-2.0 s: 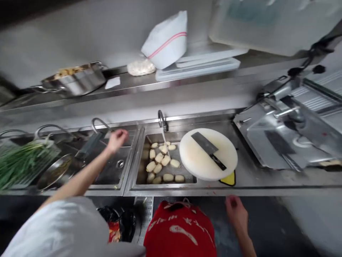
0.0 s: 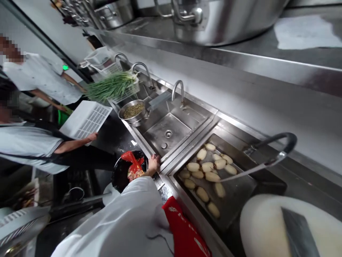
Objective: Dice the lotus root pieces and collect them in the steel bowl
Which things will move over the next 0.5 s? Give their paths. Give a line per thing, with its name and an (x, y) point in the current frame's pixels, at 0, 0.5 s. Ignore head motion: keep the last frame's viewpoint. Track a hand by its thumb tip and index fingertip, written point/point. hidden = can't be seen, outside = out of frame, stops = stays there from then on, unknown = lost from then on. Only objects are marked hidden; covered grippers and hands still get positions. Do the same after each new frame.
cleaver with black handle: outside (300, 253)
left hand: (159, 160)/(161, 157) (169, 146)/(171, 142)

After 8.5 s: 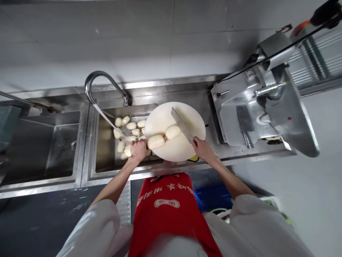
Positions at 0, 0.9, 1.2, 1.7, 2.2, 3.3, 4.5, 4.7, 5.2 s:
cleaver with black handle: (184, 128) (165, 132) (163, 134) (160, 130) (159, 135) (155, 144) (151, 142) (150, 141) (157, 133)
left hand: (146, 147)/(146, 144) (146, 149)/(147, 147) (146, 149)/(146, 147) (146, 150)/(147, 147) (146, 149)/(147, 147) (155, 154)/(147, 144) (156, 154)/(148, 144) (156, 153)/(148, 144) (158, 152)/(152, 139)
right hand: (192, 141)/(192, 142) (178, 149)/(178, 150) (175, 149)/(176, 149) (172, 147)/(173, 147) (169, 149)/(170, 151) (170, 159)/(172, 161) (165, 156)/(167, 158) (163, 153)/(165, 155) (168, 146)/(171, 148)

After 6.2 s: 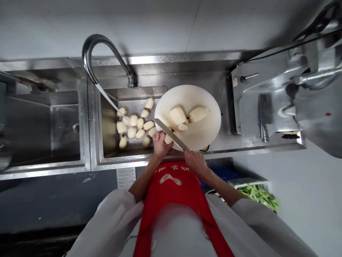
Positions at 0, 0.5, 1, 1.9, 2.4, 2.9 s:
cleaver with black handle: (172, 136) (170, 132) (185, 120) (223, 141) (225, 137) (219, 120)
long peeled lotus root: (167, 137) (166, 137) (157, 115) hidden hidden hidden
stubby lotus root segment: (178, 116) (178, 116) (178, 116) (146, 120) hidden hidden
small lotus root trimmings: (183, 127) (183, 127) (183, 127) (183, 127) (178, 129) (163, 136)
left hand: (172, 142)/(167, 134) (171, 142)/(165, 133) (164, 119)/(153, 113) (152, 126)/(152, 114) (184, 131)/(181, 123) (170, 134)/(165, 127)
right hand: (187, 153)/(187, 153) (181, 144)/(182, 145) (195, 139)/(196, 144) (220, 153)/(219, 162) (224, 152)/(223, 158) (225, 137)/(226, 140)

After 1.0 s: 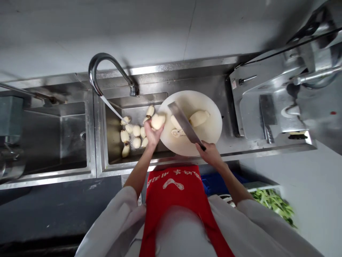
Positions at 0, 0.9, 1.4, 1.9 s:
cleaver with black handle: (185, 125) (225, 144) (227, 140) (219, 123)
stubby lotus root segment: (176, 121) (148, 126) hidden hidden
small lotus root trimmings: (178, 133) (178, 133) (179, 134) (163, 141)
left hand: (165, 125)/(154, 120) (154, 132)/(153, 120) (185, 135)/(182, 128) (171, 139)/(166, 132)
right hand: (196, 144)/(197, 148) (222, 157)/(222, 166) (226, 156)/(226, 162) (227, 140)/(228, 143)

